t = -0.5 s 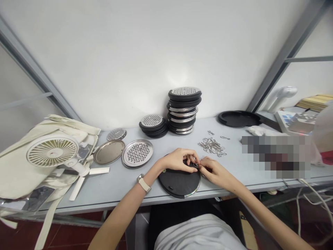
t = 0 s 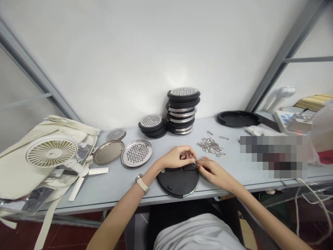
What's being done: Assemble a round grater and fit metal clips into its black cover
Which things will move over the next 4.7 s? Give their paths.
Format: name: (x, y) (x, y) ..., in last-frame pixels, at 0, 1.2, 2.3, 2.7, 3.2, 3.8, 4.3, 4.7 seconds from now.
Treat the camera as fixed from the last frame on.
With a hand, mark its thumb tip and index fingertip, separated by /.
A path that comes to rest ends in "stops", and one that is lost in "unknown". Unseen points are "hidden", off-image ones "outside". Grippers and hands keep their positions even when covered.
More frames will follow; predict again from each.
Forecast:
left hand: (196, 162)/(196, 160) (195, 171)/(194, 165) (196, 172)/(192, 166) (196, 172)/(194, 165) (196, 172)/(194, 165) (196, 172)/(193, 164) stops

